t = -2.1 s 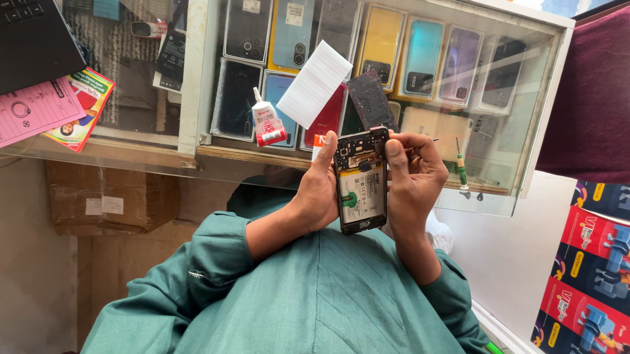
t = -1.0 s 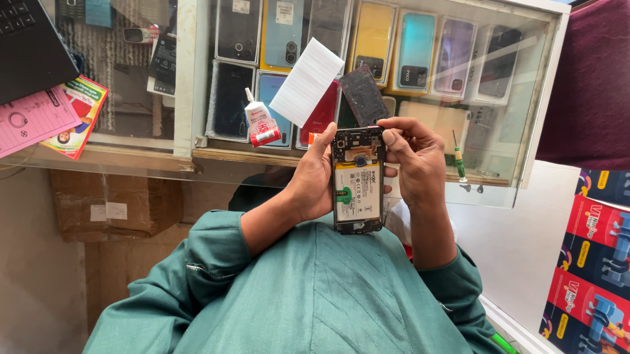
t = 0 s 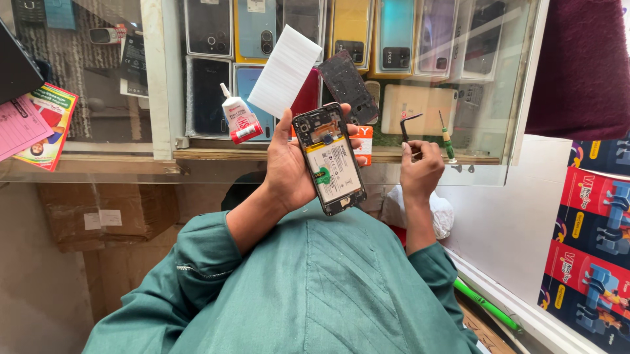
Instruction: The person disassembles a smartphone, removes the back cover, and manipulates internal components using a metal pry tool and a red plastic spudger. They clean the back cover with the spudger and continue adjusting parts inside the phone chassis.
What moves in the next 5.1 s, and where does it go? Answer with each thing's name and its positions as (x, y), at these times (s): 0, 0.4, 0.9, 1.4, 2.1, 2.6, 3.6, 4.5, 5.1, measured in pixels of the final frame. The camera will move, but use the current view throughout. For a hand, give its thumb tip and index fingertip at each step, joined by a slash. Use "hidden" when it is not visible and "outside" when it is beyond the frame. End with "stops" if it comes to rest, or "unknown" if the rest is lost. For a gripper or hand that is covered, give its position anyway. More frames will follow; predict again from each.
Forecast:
opened smartphone with exposed battery: (330, 159) (326, 156) (348, 148) (368, 156) (371, 161) (361, 158) (341, 146) (338, 144) (356, 145)
dark phone back cover with red rim: (348, 88) (348, 88) (348, 88) (348, 88) (348, 88) (348, 88) (348, 88) (348, 88) (359, 61)
orange and white box: (360, 145) (360, 145) (360, 145) (360, 145) (360, 145) (360, 145) (326, 159) (327, 135) (342, 134)
left hand: (286, 107)/(347, 107) (280, 113)/(333, 105) (295, 120)/(350, 95) (333, 106)/(357, 121) (345, 121)/(360, 134) (331, 127)/(346, 133) (307, 134)/(306, 128) (290, 139)/(295, 122) (308, 126)/(313, 114)
right hand: (404, 143)/(410, 144) (397, 150)/(404, 140) (355, 188)/(378, 130) (384, 188)/(398, 136) (388, 195)/(375, 127) (383, 188)/(362, 129) (372, 167)/(339, 125) (354, 163)/(361, 110) (359, 93)/(390, 57)

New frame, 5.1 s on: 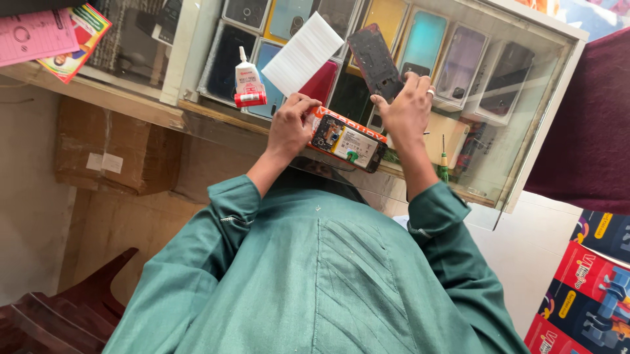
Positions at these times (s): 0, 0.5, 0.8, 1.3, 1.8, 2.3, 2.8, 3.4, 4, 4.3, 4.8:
dark phone back cover with red rim: (376, 64) (386, 59) (329, 99) (349, 187) outside outside outside outside outside outside outside
left hand: (312, 112)/(319, 101) (315, 105)/(322, 96) (332, 77)/(358, 91) (353, 150)/(386, 175) outside outside outside outside outside outside outside
right hand: (369, 95)/(407, 67) (389, 75)/(381, 82) (341, 130)/(333, 132) (355, 214)/(397, 204) outside outside outside outside outside outside outside

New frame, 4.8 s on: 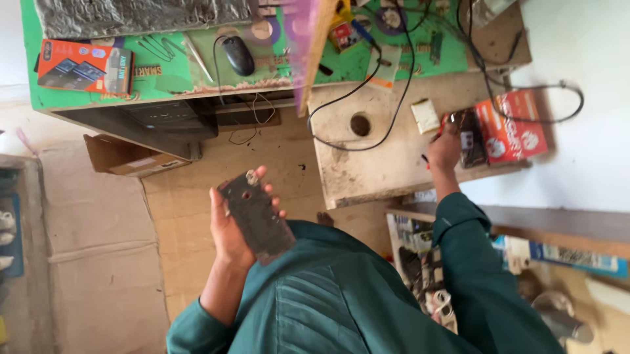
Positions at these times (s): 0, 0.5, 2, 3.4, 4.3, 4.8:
dark phone back cover with red rim: (256, 217) (315, 216) (254, 225) outside outside outside
red plastic brush-like tool: (437, 136) (439, 121) hidden outside outside outside
left hand: (209, 188)/(263, 169) (271, 188)/(318, 169) (193, 219)/(236, 175) outside outside outside

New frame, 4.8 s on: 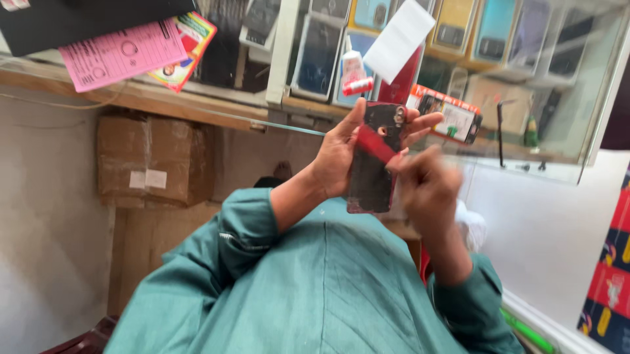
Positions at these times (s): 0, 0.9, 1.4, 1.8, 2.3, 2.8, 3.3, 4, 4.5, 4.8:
dark phone back cover with red rim: (376, 158) (387, 119) (349, 106) (325, 129) (342, 149) (350, 182) (344, 195) (336, 199) (346, 214) (346, 215)
red plastic brush-like tool: (386, 154) (389, 167) (408, 170) (379, 157) (372, 178) (399, 147) (407, 158) (423, 134) (373, 148) (370, 151)
left hand: (357, 95)/(414, 115) (328, 75)/(397, 65) (279, 76)/(340, 39) (260, 99)/(316, 62) (287, 101)/(354, 85) (349, 111)/(405, 135) (360, 128)/(404, 161) (349, 128)/(402, 170) (352, 128)/(416, 195) (350, 128)/(411, 191)
right hand: (393, 167)/(408, 179) (409, 172)/(427, 183) (420, 167)/(433, 178) (393, 172)/(406, 180) (402, 168)/(409, 171) (428, 140)/(433, 148) (415, 156)/(437, 157) (417, 136)/(440, 134) (392, 148)/(409, 141) (388, 150)/(407, 145)

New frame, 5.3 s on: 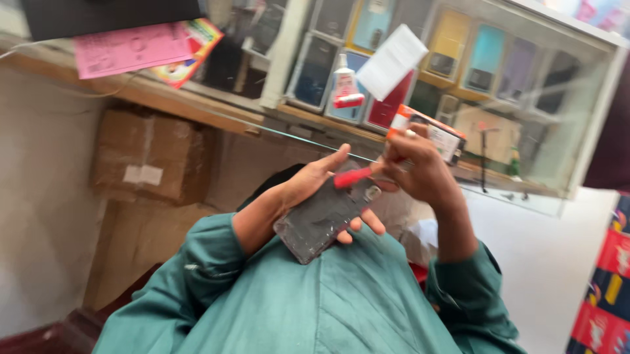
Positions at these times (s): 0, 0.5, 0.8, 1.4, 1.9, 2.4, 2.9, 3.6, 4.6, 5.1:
dark phone back cover with red rim: (327, 211) (327, 188) (323, 186) (329, 173) (332, 156) (338, 149) (335, 155) (327, 148) (380, 111) (346, 142)
red plastic brush-like tool: (360, 174) (382, 145) (356, 156) (359, 155) (343, 150) (349, 141) (348, 154) (358, 155) (417, 158) (424, 127)
left hand: (345, 141)/(394, 188) (328, 121)/(383, 149) (318, 118)/(370, 145) (314, 130)/(355, 118) (299, 124)/(348, 117) (320, 122)/(339, 125) (314, 124)/(334, 132) (298, 113)/(311, 114) (303, 128)/(288, 147) (323, 133)/(333, 142)
right hand: (388, 162)/(400, 156) (396, 140)/(409, 148) (391, 141)/(396, 149) (377, 152)/(382, 159) (361, 147)/(377, 161) (368, 143)/(376, 151) (368, 148)/(382, 158) (373, 156)/(389, 165) (394, 155)/(394, 157) (407, 141)/(404, 146)

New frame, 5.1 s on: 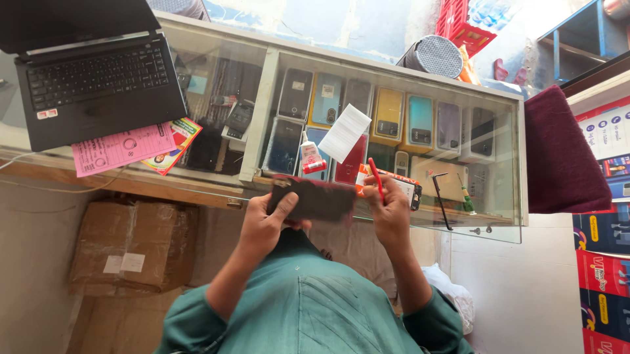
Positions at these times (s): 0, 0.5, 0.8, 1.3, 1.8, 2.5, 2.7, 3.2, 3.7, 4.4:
dark phone back cover with red rim: (313, 201) (323, 185) (319, 183) (321, 186) (323, 194) (316, 201) (326, 205) (323, 219) (339, 243) (378, 238)
red plastic brush-like tool: (377, 180) (324, 208) (329, 203) (327, 207) (367, 195) (376, 193) (319, 223) (376, 209) (466, 201) (475, 206)
left hand: (292, 195)/(303, 202) (302, 196)/(318, 189) (302, 203)/(319, 193) (299, 210)/(315, 196) (297, 210)/(305, 191) (294, 215)/(298, 197) (304, 218)/(309, 197) (304, 225)/(310, 209) (321, 231)/(322, 220) (355, 198)/(357, 208)
right hand: (366, 193)/(364, 197) (333, 209)/(335, 209) (335, 210)/(334, 214) (342, 213)/(342, 217) (362, 204)/(360, 215) (378, 204)/(371, 215) (345, 229)/(345, 232) (383, 224)/(377, 223) (466, 202)/(472, 199) (386, 231)/(387, 236)

